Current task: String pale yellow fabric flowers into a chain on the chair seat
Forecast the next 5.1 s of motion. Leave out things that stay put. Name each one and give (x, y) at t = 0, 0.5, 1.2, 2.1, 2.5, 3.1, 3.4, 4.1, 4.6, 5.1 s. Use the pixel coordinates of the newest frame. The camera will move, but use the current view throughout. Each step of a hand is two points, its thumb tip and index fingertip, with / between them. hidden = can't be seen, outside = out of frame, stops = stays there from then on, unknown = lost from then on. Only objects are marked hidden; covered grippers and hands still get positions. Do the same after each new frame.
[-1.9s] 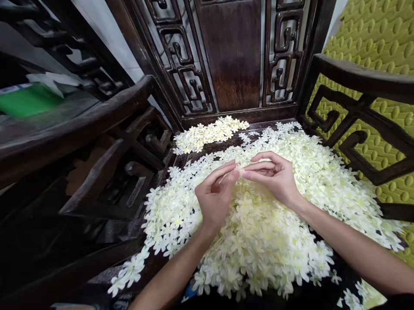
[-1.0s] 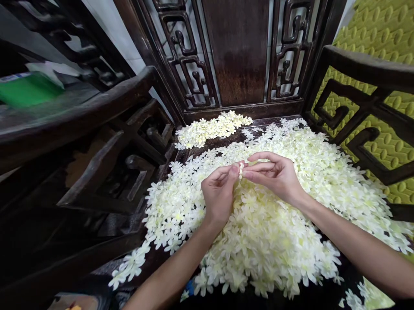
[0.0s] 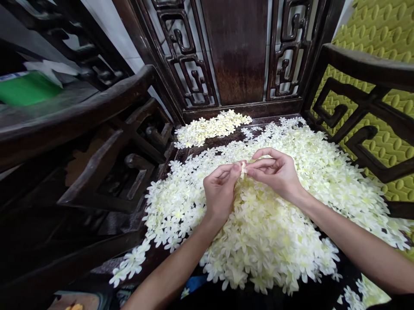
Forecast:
right hand: (246, 176)/(252, 161) (254, 170)/(257, 157) (247, 178)/(249, 162) stops

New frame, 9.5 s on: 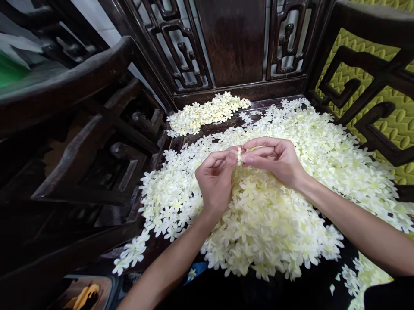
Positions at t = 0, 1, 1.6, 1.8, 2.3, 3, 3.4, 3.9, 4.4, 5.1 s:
small bunch of pale yellow fabric flowers: (239, 156) (239, 156) (239, 156) (240, 156) (242, 157) (238, 141) (237, 136) (231, 156) (234, 160) (236, 161)
left hand: (235, 153)/(237, 154) (234, 152)/(237, 154) (234, 153)/(236, 156) (235, 153)/(237, 156) (238, 154)/(239, 159) (239, 137)/(239, 141) (231, 129)/(235, 134) (225, 154)/(228, 157) (231, 157)/(233, 158) (234, 158)/(235, 159)
right hand: (246, 164)/(243, 149) (244, 168)/(244, 149) (245, 166)/(244, 149) (244, 167)/(244, 150) (246, 166)/(250, 148) (261, 145)/(261, 131) (261, 139)/(264, 126) (248, 166)/(250, 158) (241, 174)/(243, 160) (241, 173)/(243, 159)

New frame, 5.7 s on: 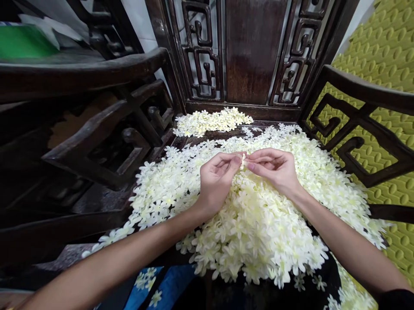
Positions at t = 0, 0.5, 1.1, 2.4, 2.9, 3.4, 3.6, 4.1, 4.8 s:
right hand: (246, 172)/(249, 158) (263, 163)/(261, 153) (247, 170)/(249, 156) (259, 162)/(258, 153) (247, 172)/(250, 155) (246, 170)/(249, 154) (246, 171)/(250, 155) (247, 171)/(250, 155) (262, 161)/(261, 151)

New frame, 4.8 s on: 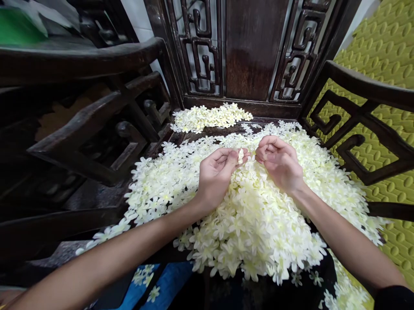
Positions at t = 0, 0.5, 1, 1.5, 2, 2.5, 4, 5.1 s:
right hand: (263, 158)/(261, 147) (246, 167)/(251, 149) (247, 166)/(252, 148) (257, 158)/(258, 146) (245, 167)/(250, 149) (246, 167)/(251, 149) (259, 150)/(261, 139) (262, 149)/(264, 138)

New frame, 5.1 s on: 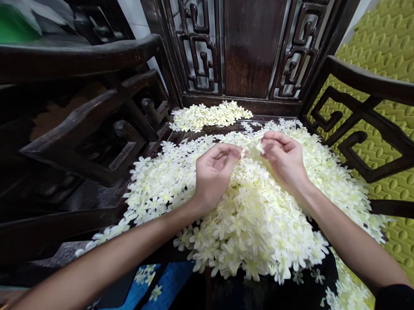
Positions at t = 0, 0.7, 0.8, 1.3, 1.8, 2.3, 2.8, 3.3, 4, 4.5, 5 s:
right hand: (262, 147)/(264, 135) (254, 157)/(260, 139) (258, 153)/(263, 136) (268, 144)/(272, 134) (248, 165)/(253, 144) (247, 165)/(251, 145) stops

